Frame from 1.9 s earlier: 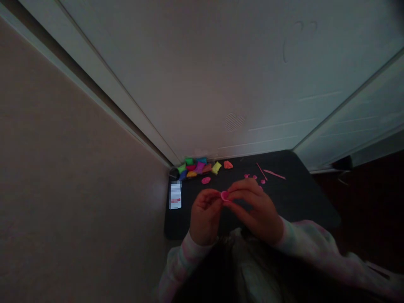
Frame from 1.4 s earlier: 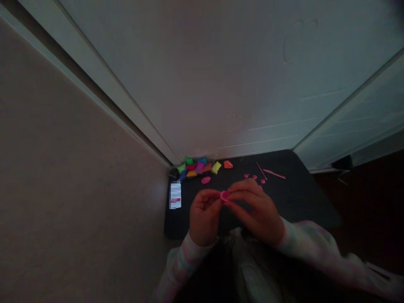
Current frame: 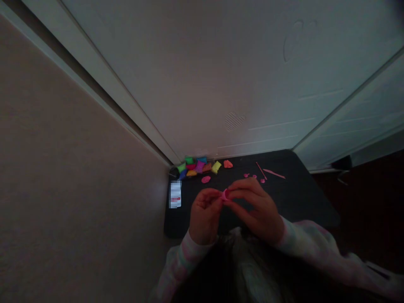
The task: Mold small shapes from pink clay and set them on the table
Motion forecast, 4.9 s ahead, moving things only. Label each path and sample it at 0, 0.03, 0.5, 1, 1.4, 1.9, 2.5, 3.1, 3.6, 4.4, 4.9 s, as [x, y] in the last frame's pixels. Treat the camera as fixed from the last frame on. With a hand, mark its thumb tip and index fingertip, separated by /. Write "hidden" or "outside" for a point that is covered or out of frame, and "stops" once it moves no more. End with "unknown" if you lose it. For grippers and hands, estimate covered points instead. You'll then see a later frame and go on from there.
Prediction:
left hand: [224, 200]/[215, 192] [224, 200]/[215, 192] [224, 201]/[215, 194] [223, 202]/[215, 195] [219, 202]/[215, 197] [220, 199]/[214, 194] [223, 199]/[218, 196] [223, 199]/[221, 197] stops

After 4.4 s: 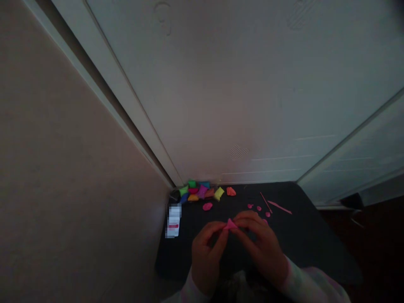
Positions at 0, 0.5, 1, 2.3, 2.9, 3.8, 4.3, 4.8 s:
pink clay piece with tapered stem: [230, 225] [229, 225] [229, 225] [233, 235] [239, 250] [238, 245] stops
left hand: [227, 231]/[230, 227] [225, 231]/[228, 228] [227, 233]/[228, 225] [229, 236]/[229, 232] [234, 253]/[237, 245] [233, 251]/[232, 241] stops
right hand: [233, 229]/[231, 229] [230, 228]/[229, 229] [231, 230]/[230, 229] [233, 234]/[232, 239] [238, 247]/[237, 252] [233, 247]/[235, 247] [233, 247]/[234, 252] [231, 246]/[231, 239]

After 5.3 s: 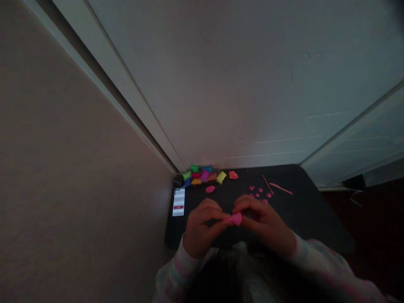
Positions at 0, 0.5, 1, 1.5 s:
left hand: [232, 224]/[233, 220] [227, 215]/[227, 213] [225, 213]/[224, 216] [226, 214]/[226, 209]
right hand: [234, 218]/[233, 217] [237, 215]/[235, 214] [238, 214]/[235, 212] [239, 211]/[236, 209]

